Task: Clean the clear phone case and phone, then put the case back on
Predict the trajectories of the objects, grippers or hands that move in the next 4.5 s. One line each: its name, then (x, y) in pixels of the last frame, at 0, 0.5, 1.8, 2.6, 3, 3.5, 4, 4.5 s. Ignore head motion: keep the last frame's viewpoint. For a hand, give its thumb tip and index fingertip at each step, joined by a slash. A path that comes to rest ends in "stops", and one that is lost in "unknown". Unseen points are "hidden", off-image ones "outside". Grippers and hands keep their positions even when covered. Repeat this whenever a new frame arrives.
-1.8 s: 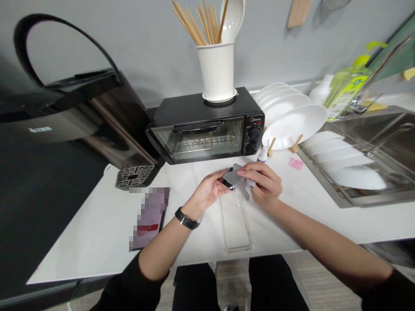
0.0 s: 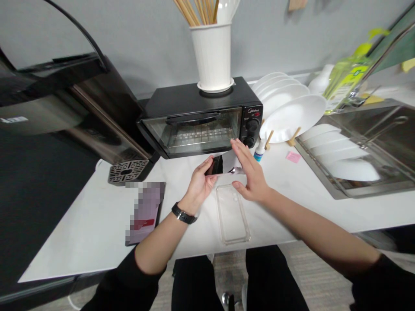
lilac smartphone: (222, 165) (221, 164) (220, 163) (214, 162) stops
light grey cleaning wipe: (231, 161) (232, 160) (228, 166) (228, 157) (225, 169) (227, 166) (229, 162) (231, 163)
right hand: (234, 186)/(236, 147) (231, 185)/(235, 144) (228, 186)/(227, 153) (224, 199)/(219, 160) (222, 198)/(222, 159) (222, 203)/(216, 166) (222, 203)/(216, 168) (222, 199)/(217, 169)

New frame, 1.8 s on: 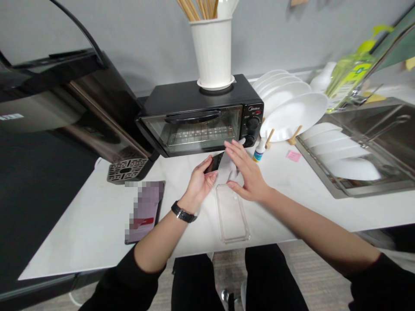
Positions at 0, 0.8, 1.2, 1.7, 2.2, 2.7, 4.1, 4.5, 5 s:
light grey cleaning wipe: (228, 165) (228, 156) (225, 168) (227, 165) (229, 161) (230, 162) (232, 167) (233, 167) (230, 168)
right hand: (228, 185)/(227, 152) (223, 198)/(219, 159) (222, 197)/(222, 158) (221, 202)/(216, 165) (222, 202)/(216, 167) (222, 198)/(216, 168) (236, 172)/(228, 171) (243, 171)/(231, 158) (236, 182)/(225, 161)

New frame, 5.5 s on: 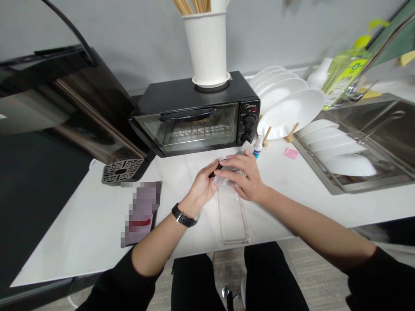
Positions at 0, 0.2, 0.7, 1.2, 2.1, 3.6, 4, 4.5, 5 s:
lilac smartphone: (218, 168) (221, 164) (221, 167) (219, 167) (214, 166) (218, 153) (204, 148) (211, 149) (210, 150)
light grey cleaning wipe: (228, 170) (232, 165) (231, 168) (231, 172) (225, 165) (231, 174) (220, 170) (225, 167) (228, 160)
left hand: (219, 163)/(219, 160) (213, 158)/(210, 154) (218, 161)/(216, 157) unknown
right hand: (233, 184)/(216, 174) (241, 173)/(226, 155) (243, 178)/(224, 159) (240, 179)/(222, 169) (233, 167)/(221, 164) (227, 172)/(222, 147) (228, 185)/(224, 148) (225, 167)/(223, 173) (225, 164)/(226, 165)

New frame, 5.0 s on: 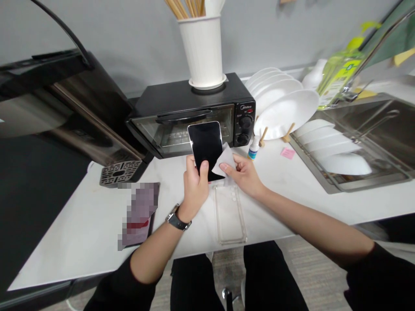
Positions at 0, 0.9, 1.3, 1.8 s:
lilac smartphone: (207, 151) (199, 170) (197, 170) (227, 164)
light grey cleaning wipe: (224, 161) (220, 177) (223, 172) (249, 142)
left hand: (208, 163)/(205, 165) (185, 159)/(192, 141) (197, 176)/(177, 146) (185, 153)/(230, 159)
right hand: (221, 164)/(223, 166) (214, 182)/(212, 180) (217, 173)/(215, 170) (248, 139)/(249, 155)

